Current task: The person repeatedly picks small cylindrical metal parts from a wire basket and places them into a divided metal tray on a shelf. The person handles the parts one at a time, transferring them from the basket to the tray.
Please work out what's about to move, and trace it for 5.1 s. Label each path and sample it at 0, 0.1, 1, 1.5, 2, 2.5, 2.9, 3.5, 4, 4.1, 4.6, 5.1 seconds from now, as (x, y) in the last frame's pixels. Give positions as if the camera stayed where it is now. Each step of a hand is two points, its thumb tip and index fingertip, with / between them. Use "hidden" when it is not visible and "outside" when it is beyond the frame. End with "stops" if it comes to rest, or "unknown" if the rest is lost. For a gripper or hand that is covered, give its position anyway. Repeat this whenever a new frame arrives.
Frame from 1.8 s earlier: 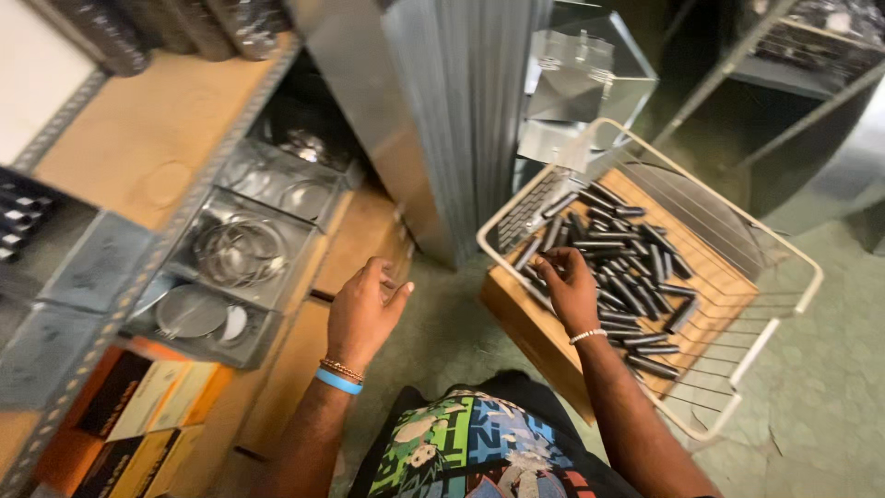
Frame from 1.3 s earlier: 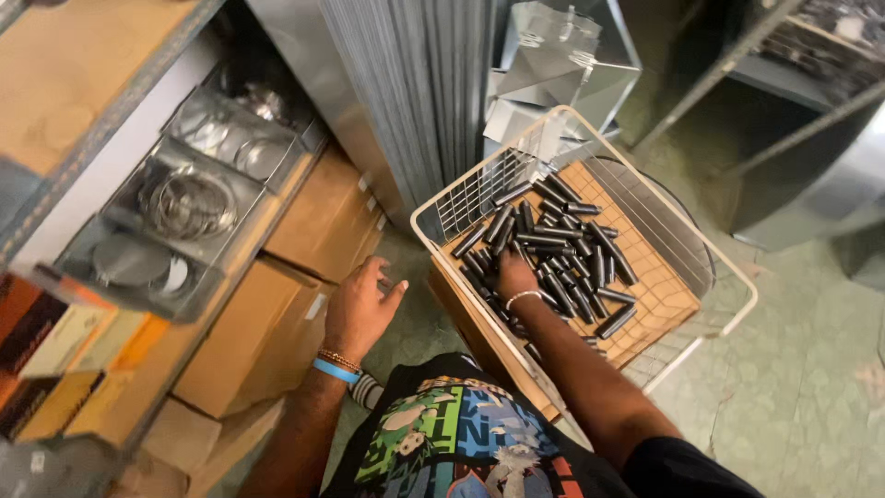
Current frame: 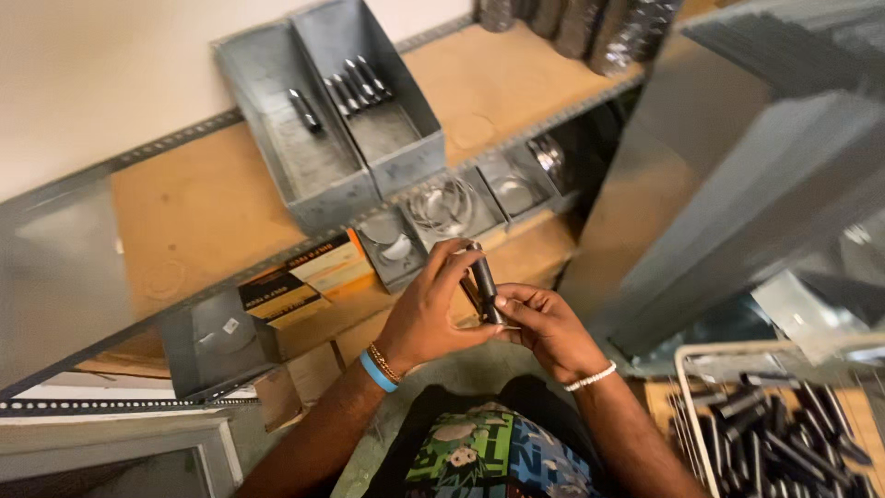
short black metal pipe: (484, 284) (464, 259) (360, 97) hidden hidden hidden hidden hidden hidden hidden hidden hidden
short black metal pipe: hidden hidden hidden hidden hidden hidden hidden hidden (683, 357) (634, 347) (473, 303) (285, 124)
left hand: (496, 333)/(484, 254) (477, 298)/(462, 217) (349, 114)/(350, 101) (404, 89)/(393, 59) (514, 269)/(516, 241) (581, 368)/(583, 343) (622, 424)/(620, 398) (590, 413)/(581, 391) (581, 416)/(601, 344) (577, 426)/(605, 328) (480, 346)/(478, 254) (299, 149)/(261, 76)
right hand: (494, 301)/(483, 298) (488, 274)/(472, 268) (497, 140)/(487, 144) (523, 133)/(503, 142) (615, 280)/(608, 276) (729, 426)/(742, 425) (672, 413)/(683, 408) (676, 401)/(677, 399) (710, 344)/(710, 339) (654, 320)/(647, 318) (485, 271)/(477, 273) (484, 148)/(469, 154)

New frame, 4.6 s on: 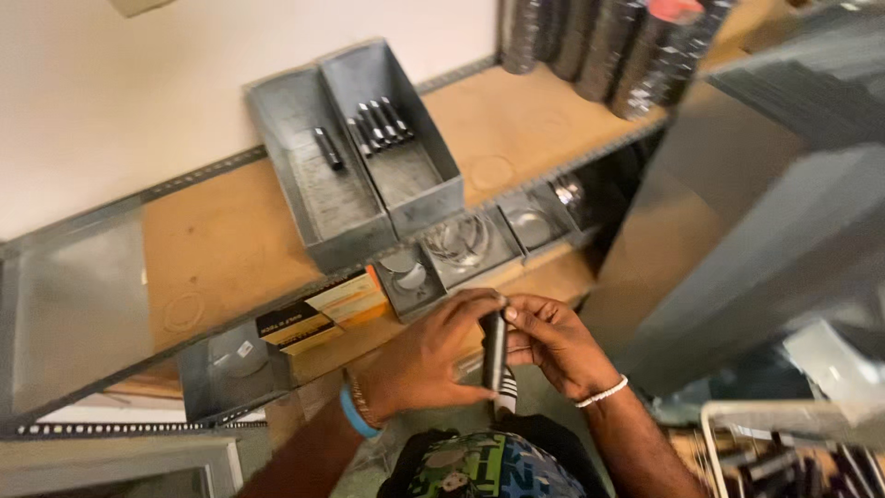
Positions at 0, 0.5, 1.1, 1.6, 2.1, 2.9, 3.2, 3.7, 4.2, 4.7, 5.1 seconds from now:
short black metal pipe: (494, 350) (312, 154) (306, 149) stops
short black metal pipe: hidden hidden hidden hidden hidden hidden hidden (598, 417) (464, 277) (373, 116) hidden
left hand: (501, 400)/(501, 303) (324, 183)/(292, 112) (307, 164)/(307, 158) (396, 150)/(390, 128) (562, 353)/(562, 327) (620, 484)/(613, 455) (622, 486)/(610, 448) (607, 473)/(607, 384) (480, 319)/(459, 236) (377, 149)/(367, 96) (354, 133)/(355, 133)
right hand: (506, 315)/(497, 316) (508, 191)/(493, 195) (489, 178)/(476, 183) (575, 243)/(568, 243) (770, 441)/(795, 446) (666, 471)/(670, 469) (721, 494)/outside (598, 416)/(588, 405) (518, 301)/(499, 293) (494, 184)/(496, 166) (482, 163)/(482, 148)

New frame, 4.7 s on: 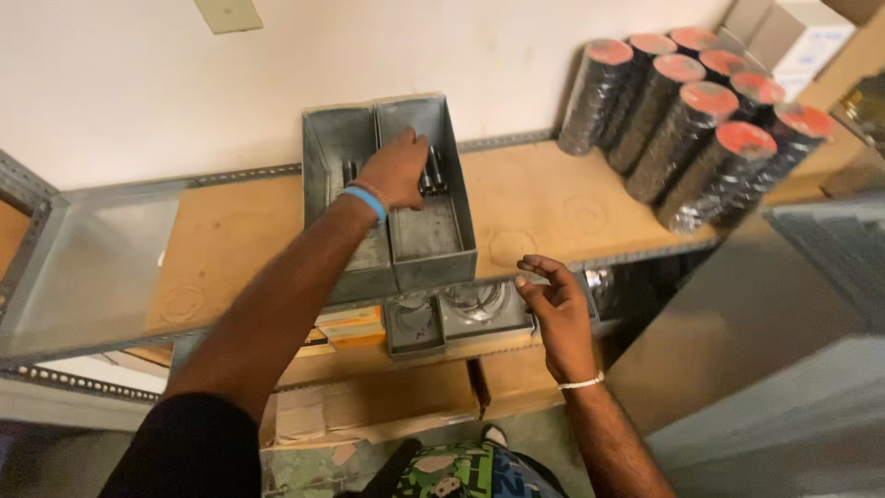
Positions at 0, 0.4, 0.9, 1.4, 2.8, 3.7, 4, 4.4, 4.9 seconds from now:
short black metal pipe: hidden hidden hidden hidden outside (461, 406) (415, 232) (354, 183) (361, 188)
left hand: (417, 204)/(421, 153) (403, 177)/(404, 177) (472, 241)/(467, 221) (488, 447)/(495, 431) outside (459, 456)/(477, 370) (421, 273)/(412, 210) (348, 212)/(348, 156) (345, 198)/(352, 174)
right hand: (519, 281)/(527, 260) (514, 253)/(518, 236) (547, 289)/(555, 279) outside outside (494, 417)/(485, 396) (509, 351)/(502, 333) (533, 276)/(521, 268) (518, 275)/(508, 271)

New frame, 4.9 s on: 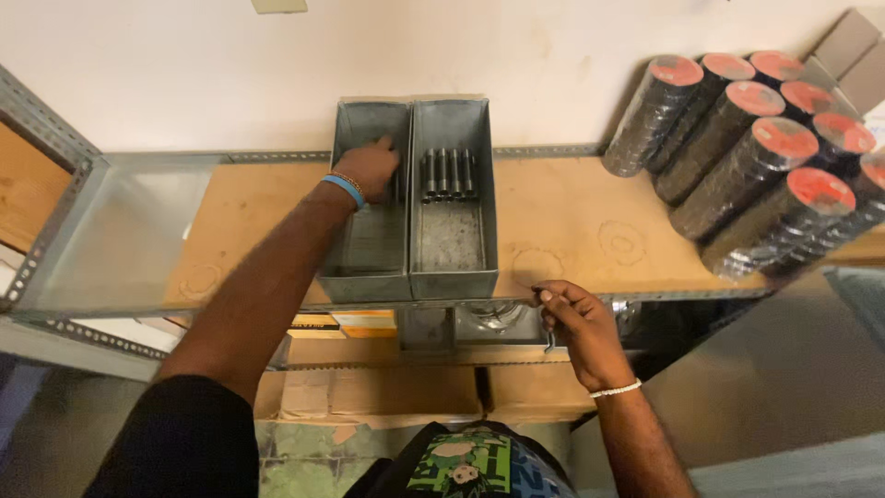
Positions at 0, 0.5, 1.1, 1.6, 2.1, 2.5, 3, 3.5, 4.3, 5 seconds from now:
short black metal pipe: hidden hidden hidden hidden hidden outside outside (381, 288) (370, 219) (364, 178)
left hand: (377, 188)/(387, 165) (470, 292)/(469, 264) outside outside outside outside outside (390, 322)/(396, 254) (391, 208)/(398, 174) (522, 409)/(533, 377)
right hand: (546, 295)/(535, 288) (584, 406)/(574, 394) outside outside outside outside (480, 480)/(490, 444) (448, 339)/(464, 310) (525, 269)/(524, 263) (643, 497)/(637, 482)

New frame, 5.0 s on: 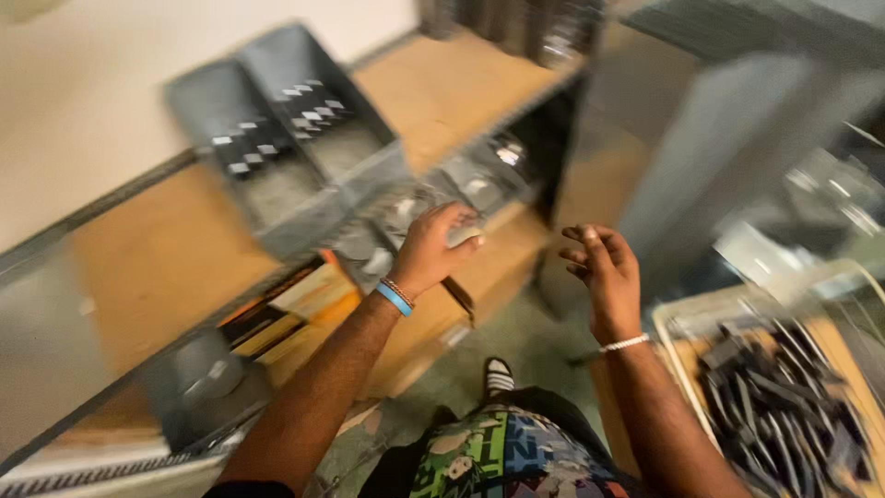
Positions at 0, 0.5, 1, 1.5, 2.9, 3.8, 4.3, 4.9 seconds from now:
short black metal pipe: hidden hidden hidden hidden (453, 223) (324, 115) hidden hidden
left hand: (483, 242)/(476, 216) (555, 337)/(549, 321) (602, 407)/(594, 391) (575, 403)/(568, 387) (464, 262)/(453, 178) (337, 132)/(317, 102) (421, 150)/(411, 126) (587, 310)/(587, 281)
right hand: (588, 232)/(580, 231) (717, 374)/(735, 364) (663, 398)/(666, 389) (651, 387)/(657, 391) (458, 199)/(449, 178) (449, 95)/(443, 95) (533, 154)/(525, 159) (714, 337)/(722, 338)

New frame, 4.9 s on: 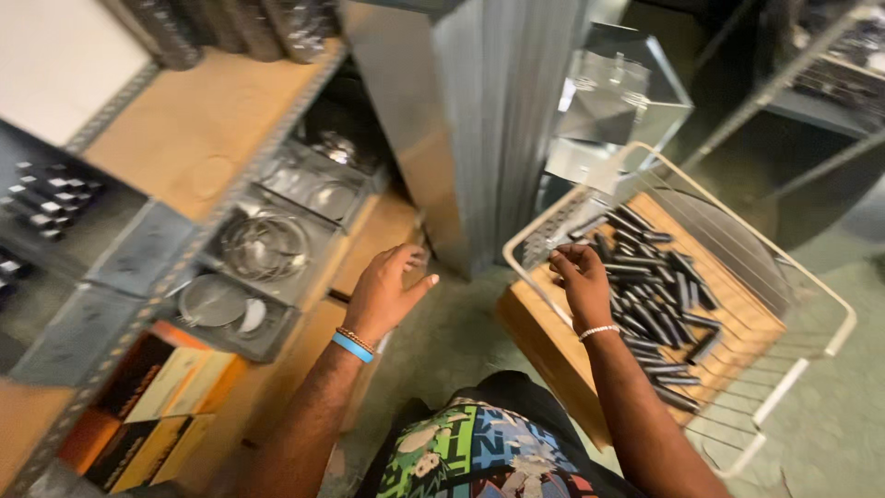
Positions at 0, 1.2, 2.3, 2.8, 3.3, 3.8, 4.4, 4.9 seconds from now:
short black metal pipe: hidden hidden (336, 338) (55, 197) (67, 197) hidden hidden hidden
left hand: (432, 282)/(422, 255) (499, 335)/(484, 322) (353, 377)/(304, 292) (130, 200)/(26, 182) (107, 219)/(28, 168) (108, 181)/(62, 166) (319, 267)/(301, 270) (416, 281)/(401, 281)
right hand: (550, 254)/(559, 250) (552, 323)/(560, 309) (332, 292)/(329, 274) (227, 166)/(223, 165) (217, 128)/(214, 131) (256, 133)/(253, 139) (475, 224)/(478, 222) (585, 264)/(591, 254)

